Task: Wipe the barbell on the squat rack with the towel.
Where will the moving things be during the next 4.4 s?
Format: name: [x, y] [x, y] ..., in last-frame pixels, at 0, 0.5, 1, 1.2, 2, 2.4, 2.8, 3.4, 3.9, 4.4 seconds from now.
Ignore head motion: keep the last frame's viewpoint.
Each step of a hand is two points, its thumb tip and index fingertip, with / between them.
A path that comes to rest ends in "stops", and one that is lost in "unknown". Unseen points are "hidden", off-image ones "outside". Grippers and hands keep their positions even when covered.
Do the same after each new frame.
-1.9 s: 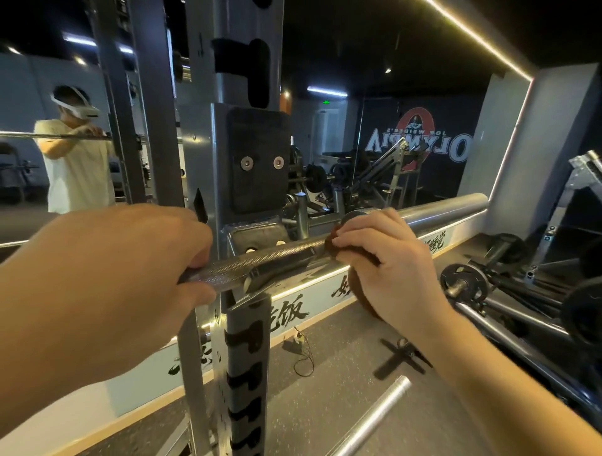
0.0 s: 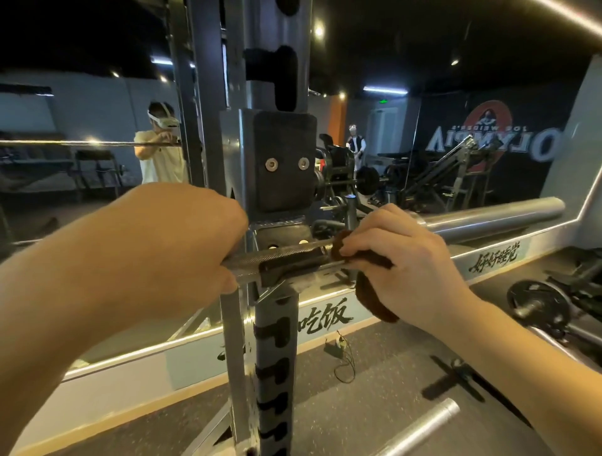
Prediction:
small brown towel: hidden hidden [375, 283] [402, 282] [358, 300] [379, 286] [266, 244] [333, 247] [359, 248] [408, 282]
steel barbell: hidden hidden [267, 262] [241, 272] [203, 277] [201, 280] [178, 280] [175, 282] [197, 278] [206, 277]

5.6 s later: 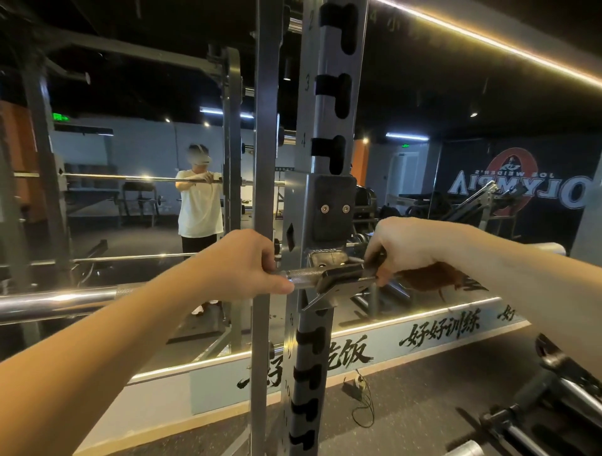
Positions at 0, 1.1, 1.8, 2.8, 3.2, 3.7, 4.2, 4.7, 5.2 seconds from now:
small brown towel: [425, 275] [366, 266] [409, 259] [217, 333] [210, 343] [266, 336] [242, 323] [237, 336] [235, 352]
steel barbell: [292, 278] [277, 278] [278, 281] [174, 288] [166, 289] [176, 288] [166, 288] stops
left hand: [298, 285]/[275, 279] [294, 271]/[275, 263] [279, 277]/[268, 262] [169, 277]/[167, 270] [169, 275]/[161, 273] [168, 279]/[167, 273] stops
right hand: [374, 282]/[365, 271] [308, 266]/[303, 264] [374, 236]/[360, 228] [232, 293]/[229, 272] [220, 288]/[221, 270] [264, 278]/[260, 260] [245, 272]/[250, 245] [253, 279]/[250, 266] [244, 289]/[244, 270]

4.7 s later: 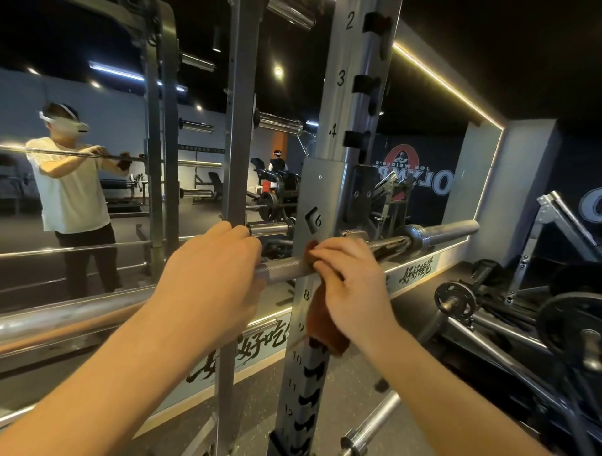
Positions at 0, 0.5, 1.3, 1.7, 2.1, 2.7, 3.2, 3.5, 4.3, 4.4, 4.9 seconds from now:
small brown towel: [322, 310] [328, 322] [297, 334] [245, 354] [268, 351] [227, 355] [237, 352] [308, 326] [282, 332] [250, 350] [373, 338]
steel barbell: [273, 271] [275, 274] [270, 275] [246, 282] [223, 288] [220, 285] [236, 282] [241, 282] [239, 282] [239, 280] [291, 272]
left hand: [277, 263]/[267, 255] [276, 264]/[266, 255] [270, 264]/[267, 250] [218, 284]/[206, 267] [196, 288]/[196, 278] [210, 273]/[204, 259] [213, 286]/[205, 261] [213, 291]/[207, 270] [211, 289]/[201, 273] [212, 289]/[198, 270] [293, 279]/[274, 250]
right hand: [330, 259]/[322, 248] [327, 269]/[320, 252] [297, 274]/[282, 262] [246, 278]/[228, 266] [254, 262]/[240, 263] [242, 297]/[232, 274] [261, 301]/[264, 275] [322, 286]/[319, 268] [304, 287]/[303, 270] [263, 304]/[259, 283] [367, 272]/[357, 269]

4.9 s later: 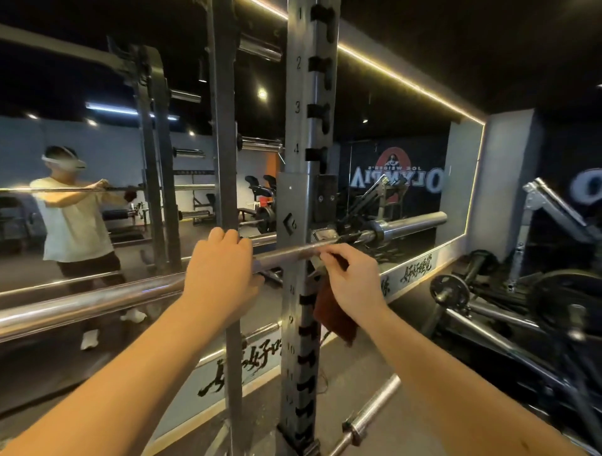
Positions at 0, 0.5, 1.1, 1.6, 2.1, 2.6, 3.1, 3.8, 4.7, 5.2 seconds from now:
small brown towel: [333, 306] [402, 276] [364, 248] [391, 244] [393, 240] [383, 245] [394, 241] [352, 231] [275, 307] [252, 314]
steel barbell: [263, 260] [288, 255] [297, 253] [300, 252] [305, 252] [321, 247] [320, 247] [303, 253] [236, 267] [230, 268]
left hand: [265, 266]/[250, 245] [292, 259]/[274, 241] [288, 271]/[276, 252] [294, 259]/[280, 249] [293, 260]/[277, 255] [315, 242]/[304, 232] [305, 246]/[296, 240] [294, 249]/[291, 244] [225, 268]/[216, 263] [223, 270]/[214, 256]
right hand: [324, 255]/[317, 254] [368, 248]/[367, 229] [358, 240]/[353, 231] [359, 246]/[357, 239] [361, 236]/[354, 225] [364, 232]/[357, 231] [367, 235]/[367, 235] [321, 228]/[310, 224] [272, 258]/[263, 247] [260, 272]/[253, 257]

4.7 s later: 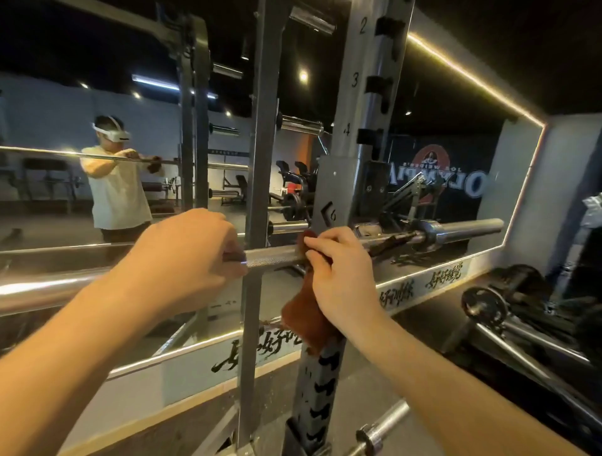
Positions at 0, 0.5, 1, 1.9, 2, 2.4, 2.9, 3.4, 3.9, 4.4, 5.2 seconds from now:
small brown towel: [307, 308] [279, 312] [331, 296] [325, 293] [300, 302] [265, 315] [253, 315] [374, 339] [455, 287] [416, 250] [444, 237]
steel barbell: [268, 257] [260, 258] [272, 256] [278, 256] [277, 255] [263, 256] [256, 257] [283, 255] [329, 249] [338, 248] [334, 248]
left hand: [255, 256]/[245, 250] [253, 258]/[244, 241] [247, 262]/[237, 245] [252, 260]/[239, 246] [255, 261]/[244, 244] [254, 260]/[245, 238] [250, 261]/[240, 241] [282, 262]/[260, 233] [341, 259]/[322, 230] [342, 263]/[318, 240] [348, 245]/[321, 256]
right hand: [308, 252]/[299, 237] [292, 266]/[286, 248] [353, 252]/[357, 240] [357, 250]/[362, 238] [327, 257]/[330, 238] [288, 264]/[288, 241] [262, 268]/[260, 256] [382, 270]/[381, 269] [419, 260]/[418, 222] [408, 245]/[406, 238] [413, 247]/[407, 243]

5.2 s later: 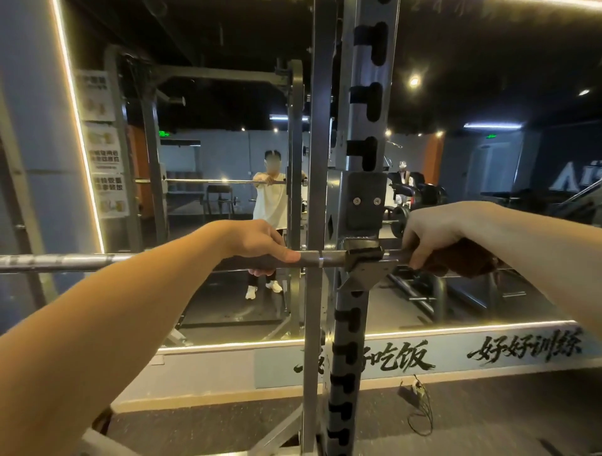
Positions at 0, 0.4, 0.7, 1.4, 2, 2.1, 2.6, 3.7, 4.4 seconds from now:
small brown towel: [459, 259] [451, 250] [405, 288] [438, 288] [413, 300] [397, 304] [381, 313] [387, 311] [306, 279]
steel barbell: [301, 259] [318, 258] [325, 259] [333, 258] [320, 259] [316, 258] [324, 259] [322, 259] [247, 259]
left hand: [302, 255]/[285, 265] [300, 257]/[284, 251] [298, 257]/[299, 250] [293, 257]/[296, 249] [283, 260]/[287, 248] [279, 259]/[283, 248] [279, 261]/[283, 248] [283, 261]/[286, 249] [226, 259]/[224, 249]
right hand: [413, 267]/[409, 262] [428, 202]/[437, 203] [396, 249]/[395, 242] [423, 255]/[414, 238] [421, 264]/[417, 251] [410, 271]/[412, 258] [403, 275]/[407, 263] [420, 279]/[423, 273] [315, 263]/[319, 246]

